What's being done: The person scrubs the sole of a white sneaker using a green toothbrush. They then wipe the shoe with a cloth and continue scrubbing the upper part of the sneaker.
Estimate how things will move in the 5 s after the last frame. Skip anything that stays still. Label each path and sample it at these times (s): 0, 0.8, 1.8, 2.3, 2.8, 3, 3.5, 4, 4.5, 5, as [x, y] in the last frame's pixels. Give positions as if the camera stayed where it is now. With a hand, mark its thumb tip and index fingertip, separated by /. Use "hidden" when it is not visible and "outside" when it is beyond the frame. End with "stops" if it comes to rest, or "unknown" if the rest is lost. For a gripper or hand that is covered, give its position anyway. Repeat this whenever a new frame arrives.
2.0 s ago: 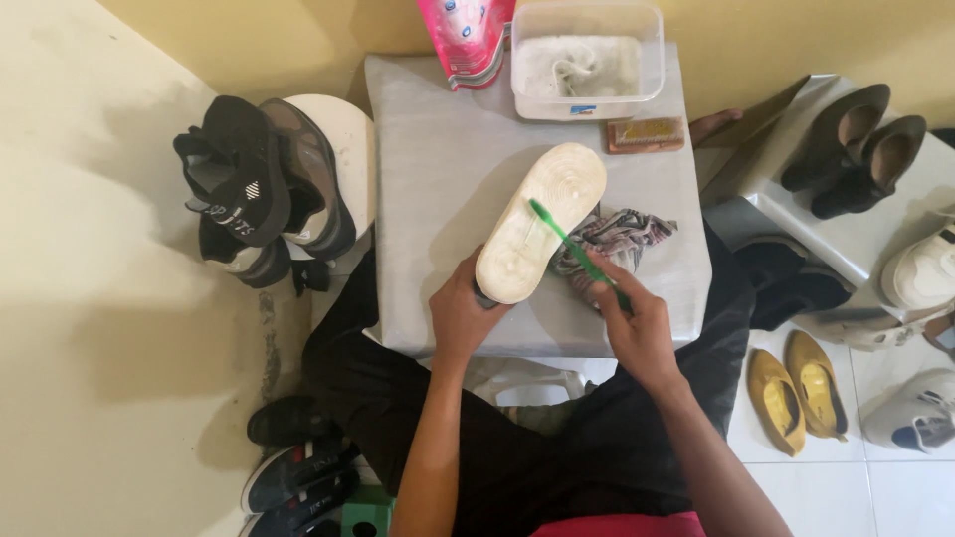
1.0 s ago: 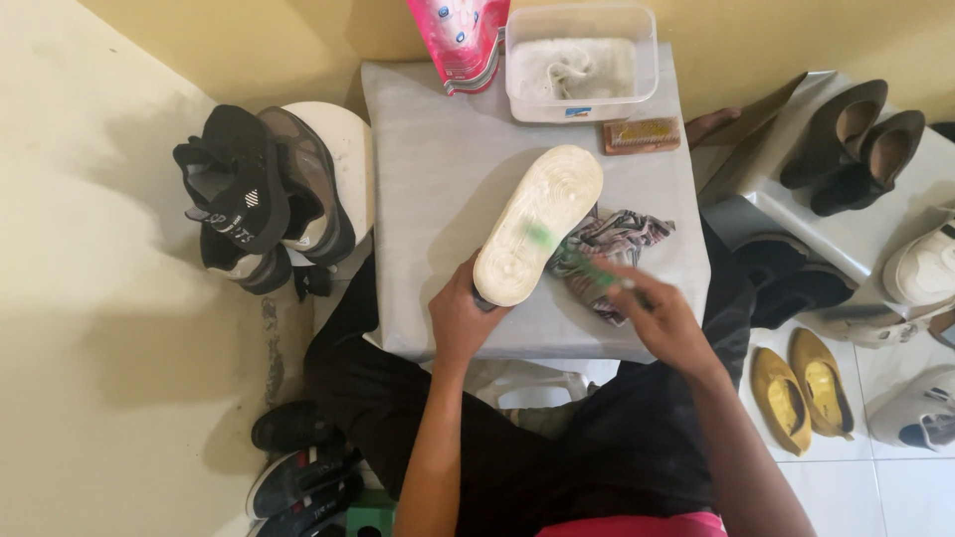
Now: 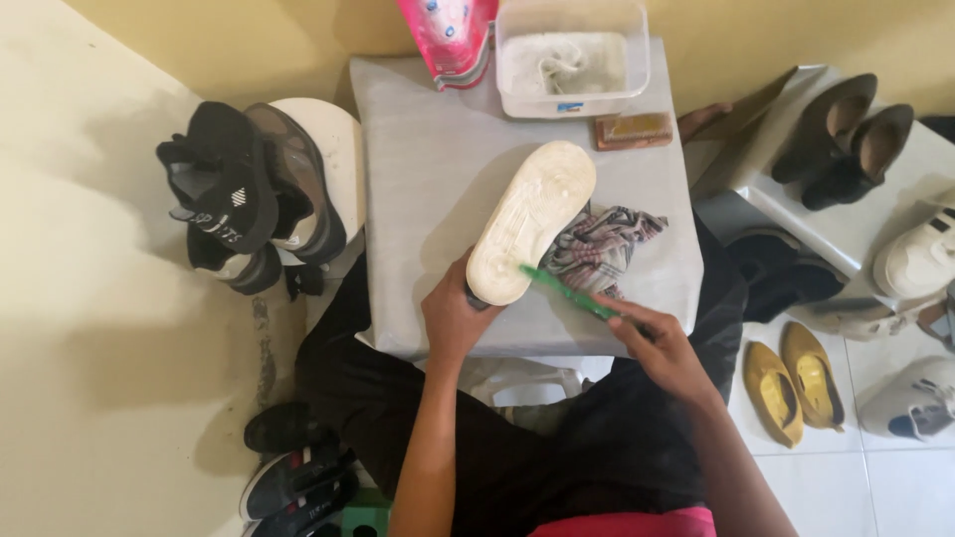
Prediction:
white-soled sneaker: [530, 224] [527, 223] [530, 221] [531, 224] [531, 224] [530, 223] [527, 222] [527, 223] [518, 249] [514, 249]
green toothbrush: [580, 300] [568, 308] [543, 312] [559, 279] [554, 277] [571, 242] [581, 212] [602, 205] [581, 255] [587, 263]
left hand: [515, 294]/[474, 248] [516, 294]/[475, 246] [516, 293]/[477, 247] [516, 296]/[476, 248] [517, 295]/[477, 249] [515, 294]/[475, 248] [513, 295]/[473, 251] [512, 297]/[479, 266] [500, 312]/[467, 292] [499, 317]/[464, 285]
right hand: [610, 322]/[592, 294] [592, 333]/[578, 306] [574, 322]/[559, 303] [584, 301]/[571, 285] [575, 298]/[564, 282] [595, 269]/[582, 247] [603, 234]/[594, 203] [626, 231]/[611, 204] [613, 276]/[591, 255] [622, 287]/[598, 262]

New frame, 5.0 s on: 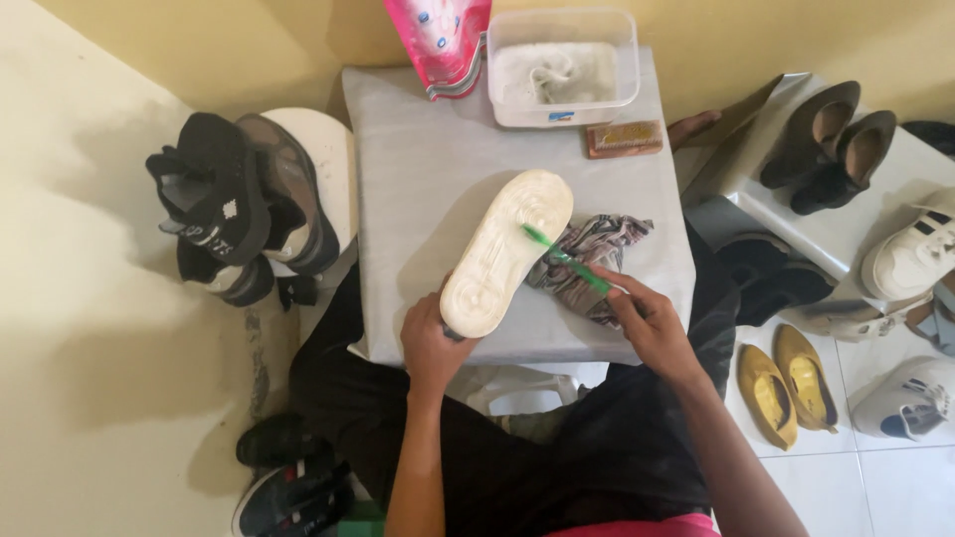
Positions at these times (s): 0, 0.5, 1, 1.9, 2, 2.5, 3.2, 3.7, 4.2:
green toothbrush: [577, 267] [569, 291] [561, 289] [578, 280] [585, 278] [590, 272] [598, 256] [576, 265] [577, 252]
right hand: [612, 291]/[589, 266] [610, 313]/[586, 294] [596, 315]/[574, 295] [613, 302]/[596, 279] [619, 303]/[601, 282] [630, 286]/[609, 273] [638, 271]/[617, 262] [612, 272]/[590, 268] [617, 264]/[593, 262]

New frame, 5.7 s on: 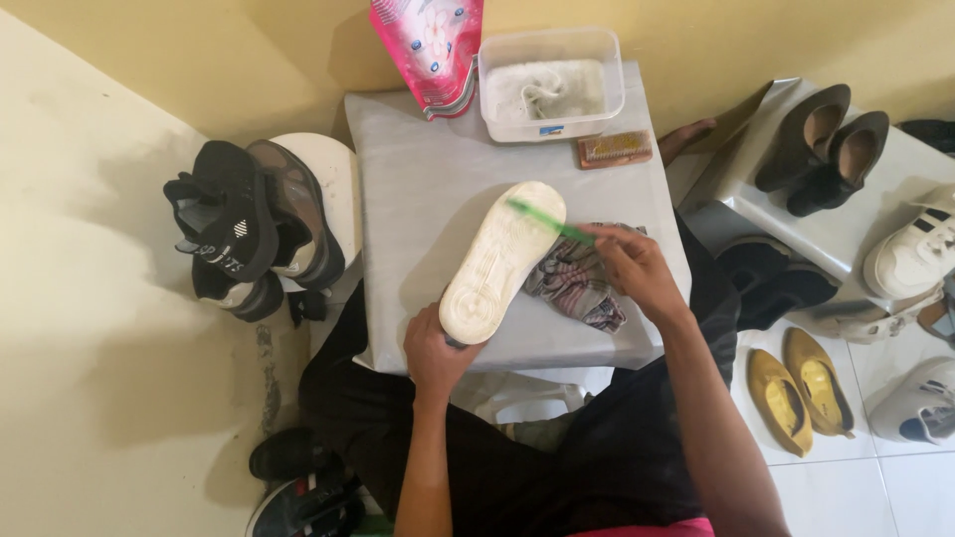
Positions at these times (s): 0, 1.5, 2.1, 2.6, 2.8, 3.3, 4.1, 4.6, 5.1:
green toothbrush: [570, 231] [594, 264] [567, 298] [569, 293] [561, 305] [583, 278] [545, 311] [535, 323] [537, 330]
right hand: [602, 242]/[581, 230] [624, 287]/[606, 268] [600, 314]/[584, 307] [596, 313]/[581, 293] [591, 320]/[572, 306] [612, 299]/[594, 281] [572, 322]/[562, 323] [566, 328]/[547, 316] [570, 331]/[553, 323]

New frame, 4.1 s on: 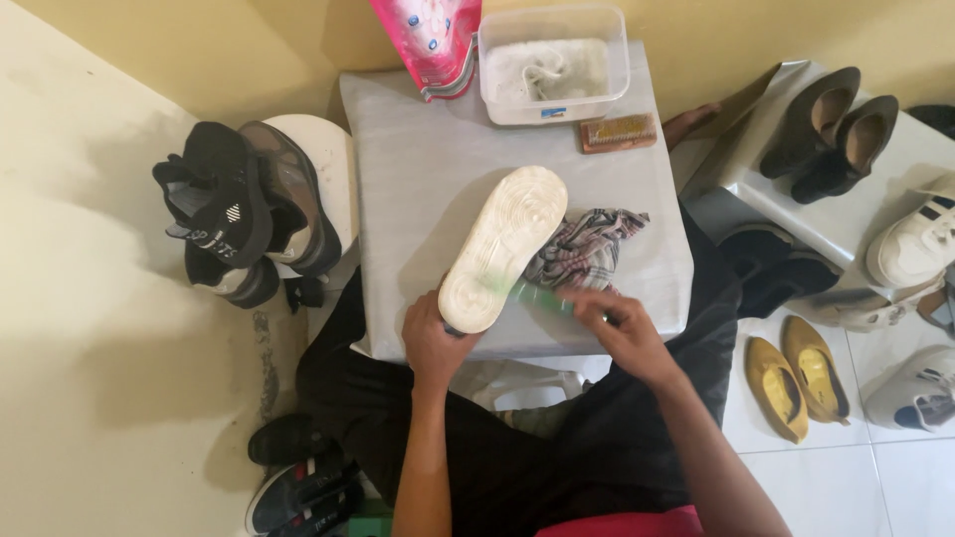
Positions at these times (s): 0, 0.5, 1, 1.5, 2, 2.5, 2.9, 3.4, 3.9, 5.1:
green toothbrush: [548, 300] [537, 312] [538, 319] [538, 277] [537, 259] [562, 231] [542, 240] [558, 259] [593, 265] [593, 244]
right hand: [574, 311]/[565, 312] [568, 317]/[549, 305] [572, 320]/[555, 312] [576, 282]/[554, 272] [564, 270]/[547, 258] [582, 247]/[571, 235] [575, 254]/[552, 237] [597, 274]/[573, 259] [623, 288]/[606, 266] [614, 263]/[600, 245]

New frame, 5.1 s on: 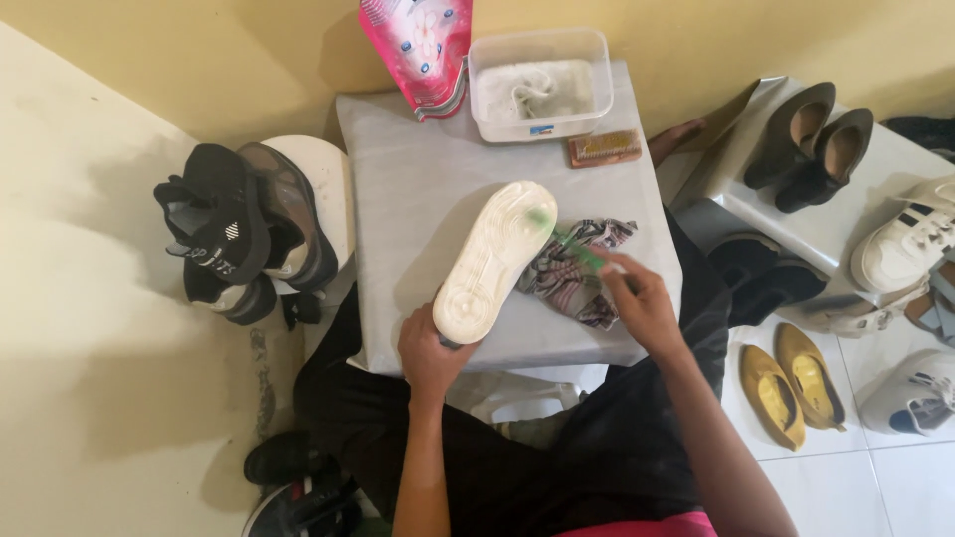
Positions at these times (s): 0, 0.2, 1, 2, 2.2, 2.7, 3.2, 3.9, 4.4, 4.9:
green toothbrush: [583, 254] [564, 269] [589, 260] [581, 256] [590, 241] [588, 251] [584, 269] [588, 251] [581, 265] [571, 278]
right hand: [604, 272]/[590, 255] [600, 282]/[581, 269] [615, 282]/[600, 263] [602, 269]/[588, 254] [612, 259]/[597, 242] [617, 270]/[601, 252] [616, 283]/[599, 272] [611, 267]/[595, 249] [613, 275]/[595, 265] [606, 290]/[582, 276]

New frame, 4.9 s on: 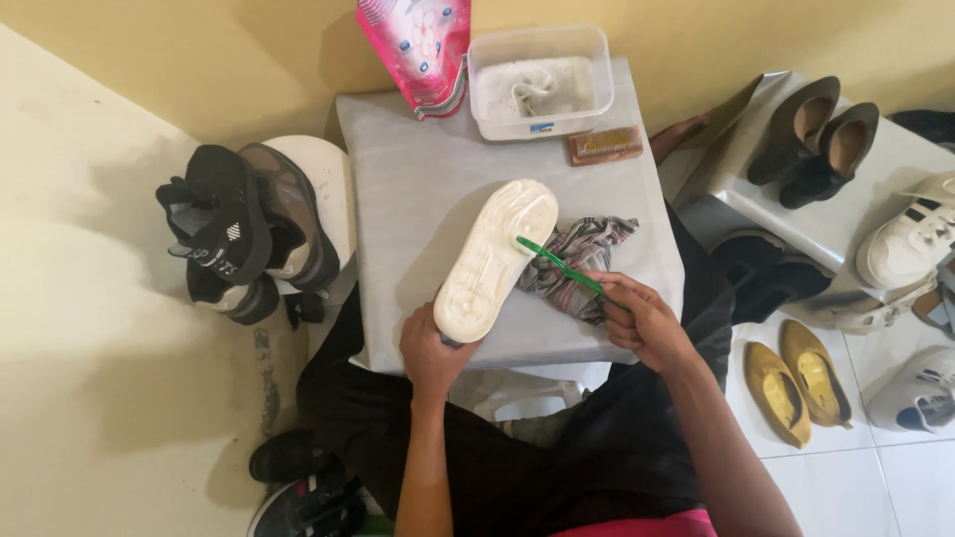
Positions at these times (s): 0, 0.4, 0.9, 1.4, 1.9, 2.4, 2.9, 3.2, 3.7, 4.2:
green toothbrush: [573, 276] [600, 239] [597, 247] [588, 246] [561, 263] [588, 229] [567, 254] [575, 246] [594, 227] [592, 228]
right hand: [608, 288]/[584, 274] [630, 258]/[615, 260] [626, 264]/[605, 245] [611, 258]/[594, 247] [591, 274]/[573, 263] [616, 252]/[595, 233] [593, 265]/[584, 265] [600, 258]/[581, 245] [624, 249]/[603, 231] [619, 247]/[597, 232]

